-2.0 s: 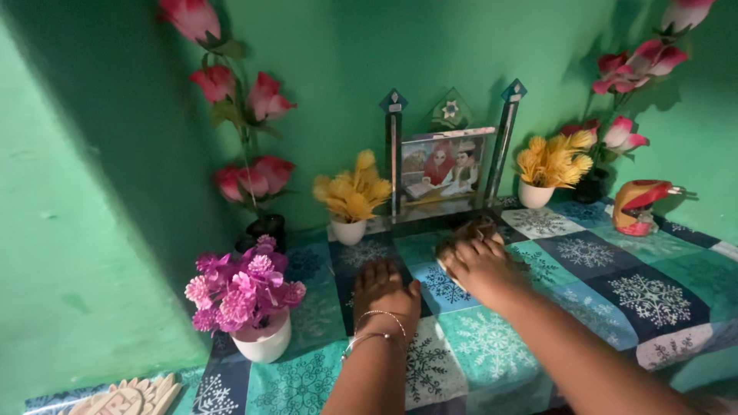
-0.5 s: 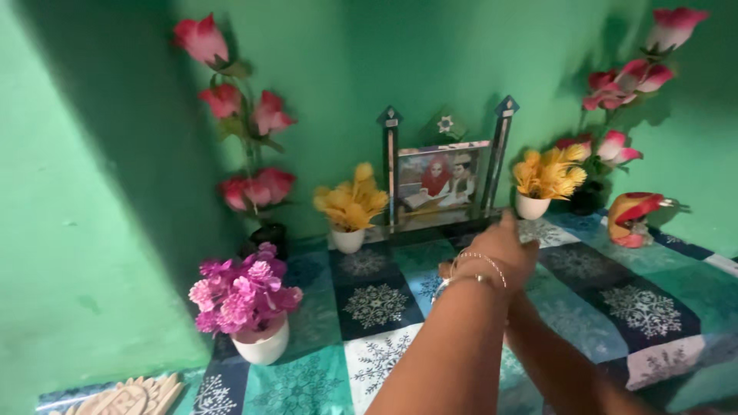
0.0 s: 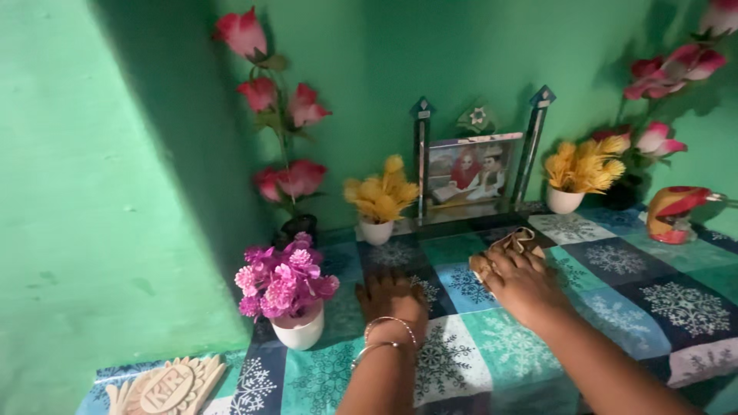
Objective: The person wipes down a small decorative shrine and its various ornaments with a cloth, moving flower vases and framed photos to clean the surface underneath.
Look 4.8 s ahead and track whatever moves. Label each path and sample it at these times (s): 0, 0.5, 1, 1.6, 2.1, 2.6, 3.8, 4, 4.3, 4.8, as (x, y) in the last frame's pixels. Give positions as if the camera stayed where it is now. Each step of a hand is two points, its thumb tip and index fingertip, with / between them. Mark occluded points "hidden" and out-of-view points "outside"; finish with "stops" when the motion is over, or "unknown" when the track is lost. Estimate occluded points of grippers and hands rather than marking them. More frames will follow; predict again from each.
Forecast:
beige patterned cloth: (509, 248) (449, 239) (386, 248) (442, 244) (489, 240) (490, 237) (497, 247) (504, 245) (476, 251) (443, 266)
left hand: (417, 289)/(395, 268) (408, 281)/(390, 271) (400, 266)/(374, 245) (416, 290)/(393, 267) (429, 284)/(406, 266) (472, 280)/(450, 259) (471, 288)/(450, 267) (438, 307)/(416, 286) (418, 301)/(409, 295) (352, 350)/(328, 331)
right hand: (486, 272)/(490, 250) (431, 264)/(436, 247) (378, 292)/(365, 262) (437, 280)/(426, 257) (476, 278)/(468, 260) (483, 273)/(475, 256) (481, 277)/(482, 253) (490, 282)/(484, 259) (453, 287)/(448, 262) (427, 300)/(433, 273)

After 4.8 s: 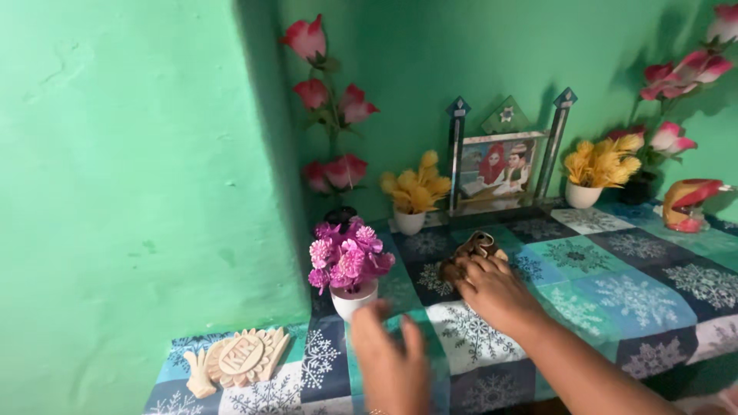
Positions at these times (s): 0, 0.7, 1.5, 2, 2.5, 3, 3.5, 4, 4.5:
beige patterned cloth: (474, 251) (472, 258) (409, 287) (422, 310) (417, 333) (408, 351) (486, 256) (476, 307) (436, 284)
purple flowers in white pot: (349, 265) (391, 268) (369, 262) (384, 259) (381, 266) (390, 264) (394, 270) (413, 245) (584, 227)
left hand: (407, 320)/(385, 304) (421, 296)/(385, 280) (398, 281)/(382, 277) (397, 282)/(383, 274) (389, 279)/(396, 281) (400, 289)/(390, 280) (420, 307)/(373, 275) (442, 280)/(393, 252) (601, 272)/(546, 234)
right hand: (461, 282)/(464, 259) (469, 278)/(459, 259) (409, 283)/(417, 271) (431, 260)/(420, 275) (436, 272)/(413, 280) (433, 285)/(402, 292) (494, 270)/(505, 254) (425, 314)/(424, 276) (427, 326)/(427, 293)

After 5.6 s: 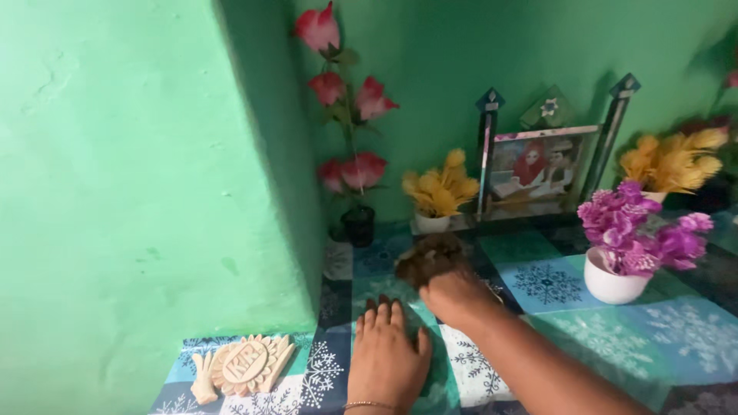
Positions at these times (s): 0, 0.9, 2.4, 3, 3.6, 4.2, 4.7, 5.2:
beige patterned cloth: (430, 258) (426, 262) (353, 290) (383, 354) (396, 325) (384, 341) (424, 327) (456, 318)
left hand: (422, 328)/(390, 299) (376, 339)/(371, 322) (369, 324)/(361, 298) (373, 337)/(375, 319) (372, 327)/(369, 304) (362, 316)/(369, 304) (393, 342)/(389, 324) (399, 346)/(386, 329)
right hand: (424, 284)/(411, 276) (425, 288)/(401, 274) (345, 354)/(336, 324) (372, 396)/(376, 375) (374, 356)/(377, 341) (355, 393)/(361, 362) (412, 368)/(421, 351) (449, 345)/(456, 316)

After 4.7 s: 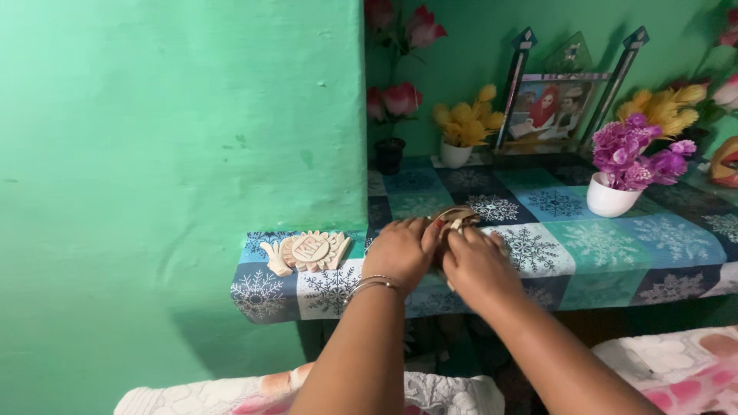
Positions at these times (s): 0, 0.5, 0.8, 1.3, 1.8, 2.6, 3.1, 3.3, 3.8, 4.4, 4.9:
beige patterned cloth: (457, 221) (479, 220) (484, 221) (506, 206) (503, 198) (481, 184) (469, 199) (487, 199) (477, 184) (450, 179) (478, 170)
left hand: (436, 227)/(425, 221) (436, 234)/(420, 228) (434, 235)/(422, 236) (435, 237)/(424, 228) (465, 203)/(453, 202) (464, 199)/(452, 189) (475, 185)/(447, 174) (482, 195)/(450, 170) (502, 200)/(489, 173) (461, 191)/(460, 180) (490, 202)/(499, 168)
right hand: (447, 252)/(451, 242) (473, 239)/(477, 220) (479, 245)/(481, 220) (498, 220)/(495, 203) (492, 222)/(493, 201) (476, 208)/(474, 202) (481, 182)/(479, 173) (510, 178)/(503, 178) (519, 164)/(514, 168) (509, 170)/(505, 180) (510, 183)/(508, 191)

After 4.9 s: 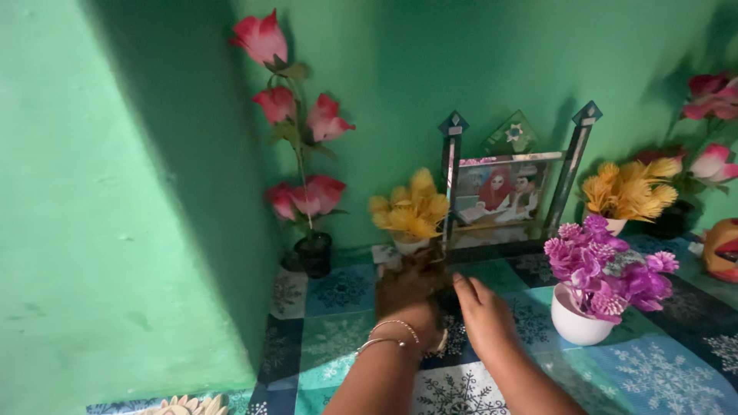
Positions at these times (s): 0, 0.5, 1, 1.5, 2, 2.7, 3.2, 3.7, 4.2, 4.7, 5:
beige patterned cloth: (415, 279) (378, 301) (421, 329) (412, 320) (414, 319) (399, 305) (402, 303) (399, 312) (360, 327) (322, 307) (322, 308)
yellow flowers in white pot: (411, 216) (411, 216) (411, 216) (409, 220) (383, 228) stops
left hand: (430, 323)/(441, 274) (406, 330)/(389, 308) (405, 263)/(399, 241) (401, 246)/(397, 246) (380, 248)/(379, 251) (435, 328)/(413, 282) (424, 305)/(417, 298) (387, 305)/(380, 300) (347, 335)/(333, 339) (340, 337)/(326, 343) (342, 334)/(328, 343)
right hand: (463, 284)/(463, 290) (451, 285)/(452, 278) (429, 313)/(427, 287) (427, 312)/(433, 294) (429, 313)/(445, 298) (493, 261)/(494, 248) (454, 260)/(455, 254) (381, 337)/(395, 292) (353, 366)/(355, 300) (304, 342)/(297, 314) (303, 339)/(295, 317)

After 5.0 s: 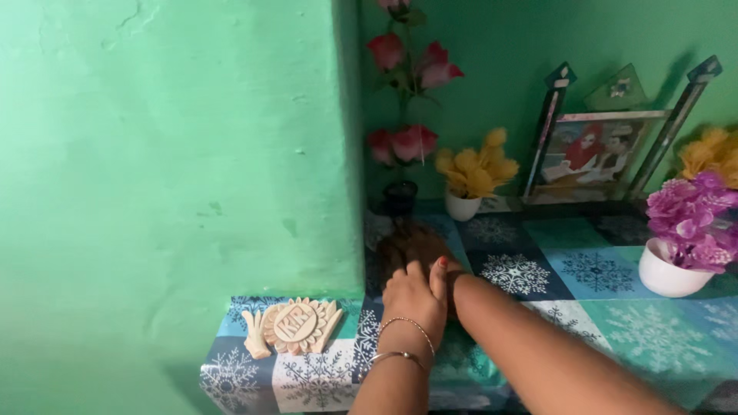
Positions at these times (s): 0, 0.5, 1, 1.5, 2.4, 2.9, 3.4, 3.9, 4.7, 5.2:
beige patterned cloth: (407, 244) (521, 240) (456, 269) (437, 411) (502, 372) (498, 373) (509, 313) (456, 365) outside outside
left hand: (442, 260)/(420, 270) (448, 264)/(419, 253) (445, 270)/(423, 256) (415, 278)/(412, 257) (446, 306)/(444, 304) (441, 318)/(435, 309) (446, 319)/(433, 303) (445, 317)/(435, 304) (445, 314)/(434, 301) (446, 317)/(432, 285)
right hand: (390, 268)/(381, 250) (504, 248)/(494, 233) (437, 279)/(444, 255) (403, 330)/(405, 284) (527, 400)/(497, 334) (477, 319)/(471, 295) (499, 296)/(502, 264) (457, 340)/(455, 307) (695, 301)/outside (651, 266)/(661, 249)

